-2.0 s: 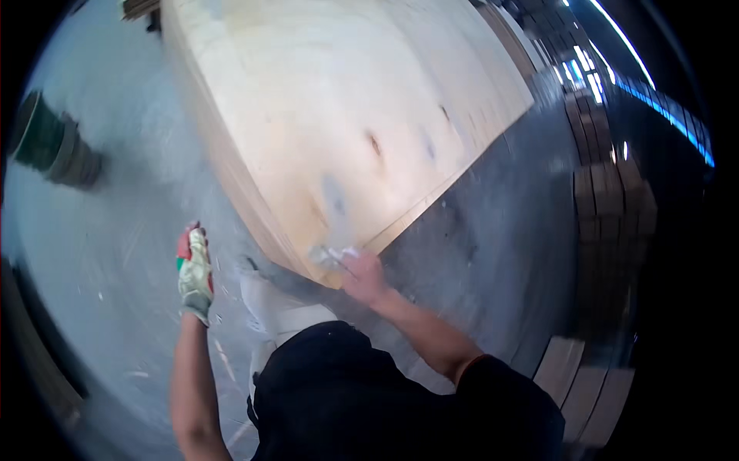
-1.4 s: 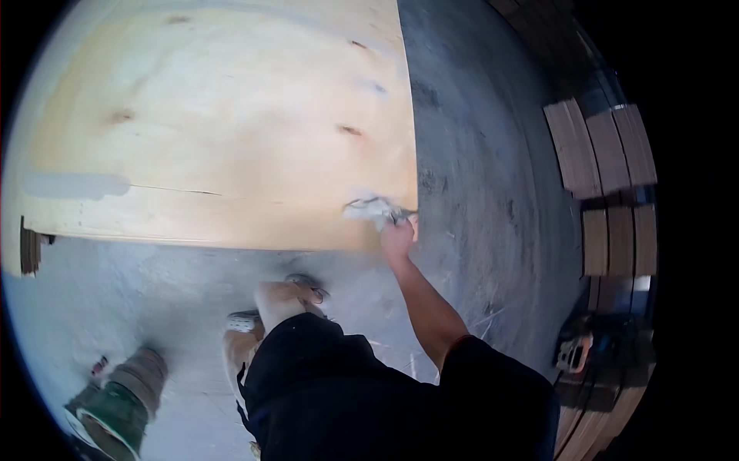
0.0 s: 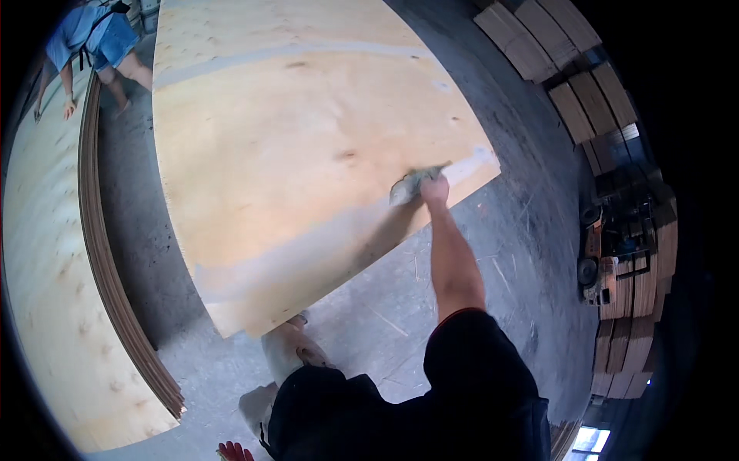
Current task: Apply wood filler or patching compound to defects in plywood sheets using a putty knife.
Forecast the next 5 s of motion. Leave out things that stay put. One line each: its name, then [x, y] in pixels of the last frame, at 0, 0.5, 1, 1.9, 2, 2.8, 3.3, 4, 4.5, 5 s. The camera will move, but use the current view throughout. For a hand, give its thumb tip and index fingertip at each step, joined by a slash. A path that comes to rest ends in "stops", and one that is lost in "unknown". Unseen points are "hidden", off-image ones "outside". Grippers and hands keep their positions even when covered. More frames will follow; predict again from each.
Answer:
putty knife loaded with filler: [416, 182] [229, 210] [65, 357] [122, 419] [128, 418] hidden hidden [34, 297] hidden hidden
left hand: [218, 455]/[222, 445] outside/[193, 452] outside unknown
right hand: [423, 176]/[428, 176] [230, 212]/[220, 205] [66, 361]/[60, 353] [124, 425]/[127, 420] [127, 422]/[135, 422] unknown

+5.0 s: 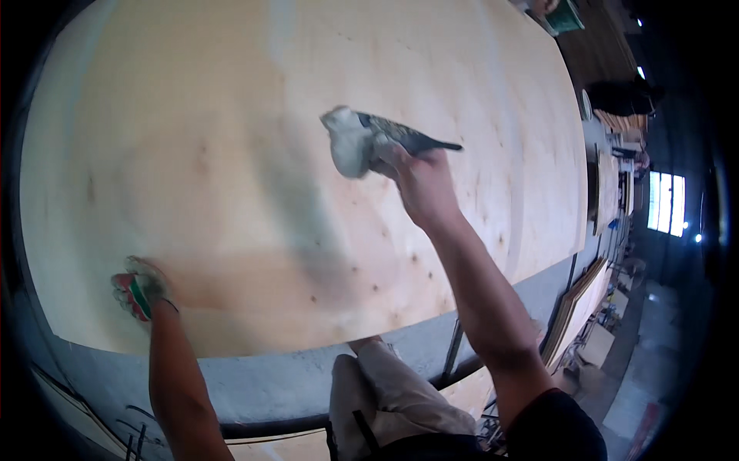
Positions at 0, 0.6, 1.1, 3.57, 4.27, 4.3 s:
putty knife loaded with filler: [375, 138] [316, 207] [230, 350] hidden hidden hidden
left hand: [139, 273]/[126, 276] [151, 259]/[132, 279] [102, 265]/[84, 253] unknown
right hand: [386, 144]/[375, 135] [337, 214]/[319, 206] [238, 358]/[235, 347] unknown

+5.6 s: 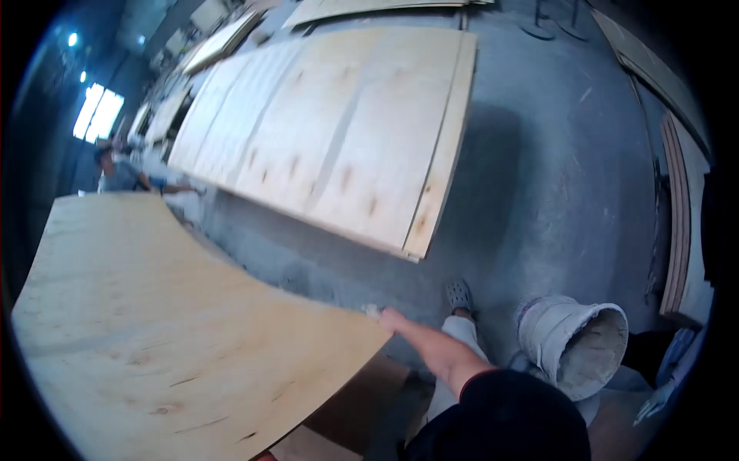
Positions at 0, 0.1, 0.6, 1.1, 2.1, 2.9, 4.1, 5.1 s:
putty knife loaded with filler: [373, 311] [374, 304] [400, 282] [492, 320] [566, 355] [222, 441] [208, 422] [235, 403]
large plywood sheet: [156, 323] [135, 281] [324, 88] [326, 111] [326, 111] [326, 111] hidden hidden
left hand: [174, 435]/[162, 422] [152, 363]/[136, 334] [290, 241]/[278, 223] [455, 293]/[459, 276] [421, 437]/[426, 424] outside [197, 434]/[201, 430] [167, 356]/[161, 348]
right hand: [372, 321]/[380, 320] [368, 308]/[372, 310] [384, 262]/[385, 272] [492, 332]/[492, 337] [564, 358]/[559, 348] [222, 444]/[219, 438] [209, 425]/[211, 424] [235, 410]/[238, 408]

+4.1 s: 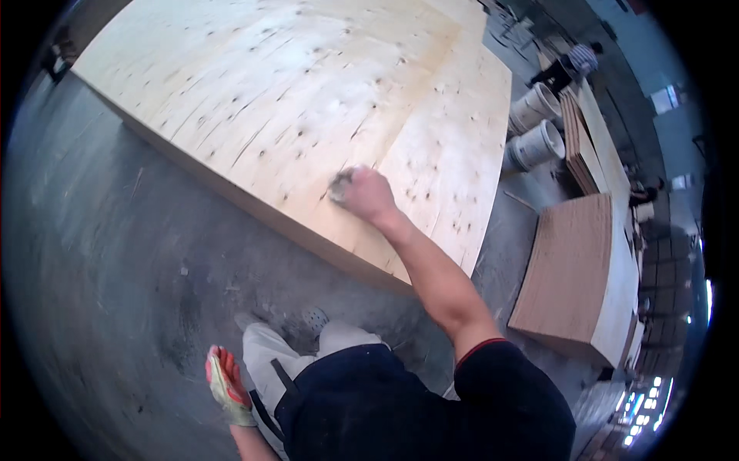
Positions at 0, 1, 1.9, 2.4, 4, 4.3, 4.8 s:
putty knife loaded with filler: [343, 186] [433, 98] [281, 142] [221, 125] [252, 12] [303, 16] [184, 88]
left hand: [212, 361]/[213, 348] [194, 98]/[183, 84] [151, 83]/[147, 72] [156, 86]/[154, 71] [138, 47]/[138, 38] [136, 48]/[138, 38] [142, 45]/[141, 36]
right hand: [354, 187]/[353, 186] [440, 101]/[441, 99] [276, 146]/[282, 150] [216, 126]/[223, 130] [242, 17]/[247, 25] [304, 10]/[312, 14] [182, 92]/[187, 85]

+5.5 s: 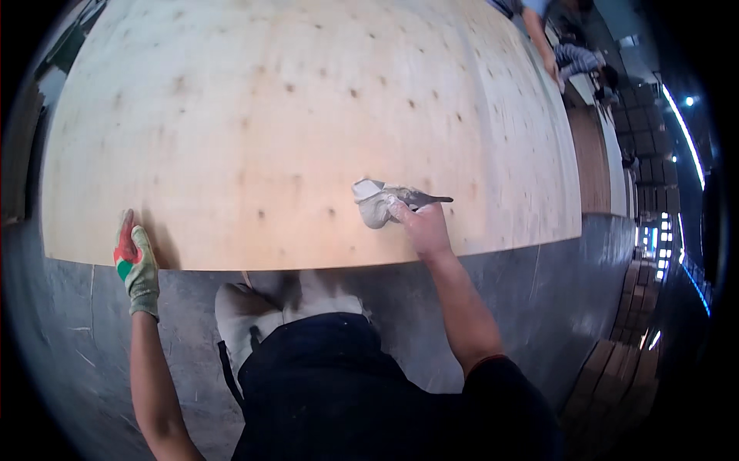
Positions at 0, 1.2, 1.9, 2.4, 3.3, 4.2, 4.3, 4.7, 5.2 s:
putty knife loaded with filler: [390, 201] [361, 200] [270, 249] [260, 276] [265, 207] outside outside outside outside
left hand: [138, 229]/[133, 213] [152, 190]/[129, 186] [150, 258]/[126, 240] [136, 253]/[137, 233] [71, 125]/[75, 123] outside outside outside outside
right hand: [394, 204]/[388, 197] [372, 204]/[360, 195] [270, 254]/[266, 240] [260, 281]/[258, 268] [258, 204]/[264, 219] outside outside outside outside

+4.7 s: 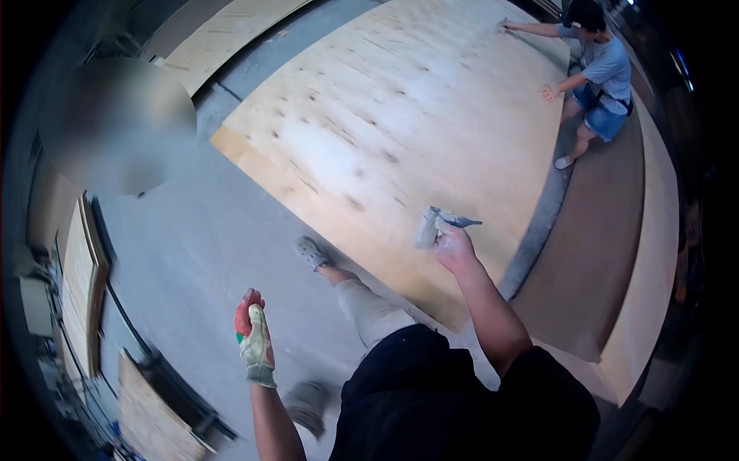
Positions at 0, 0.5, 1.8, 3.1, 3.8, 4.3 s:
putty knife loaded with filler: [440, 224] [289, 127] [360, 144] [411, 51] [360, 31] [391, 1]
left hand: [253, 308]/[250, 294] [157, 265]/[165, 270] [366, 40]/[377, 37] [412, 22]/[419, 21] [420, 18]/[435, 12] [445, 13]/[446, 21]
right hand: [439, 219]/[432, 210] [290, 119]/[292, 119] [361, 142]/[364, 149] [409, 50]/[414, 54] [353, 30]/[360, 31] outside/[391, 3]

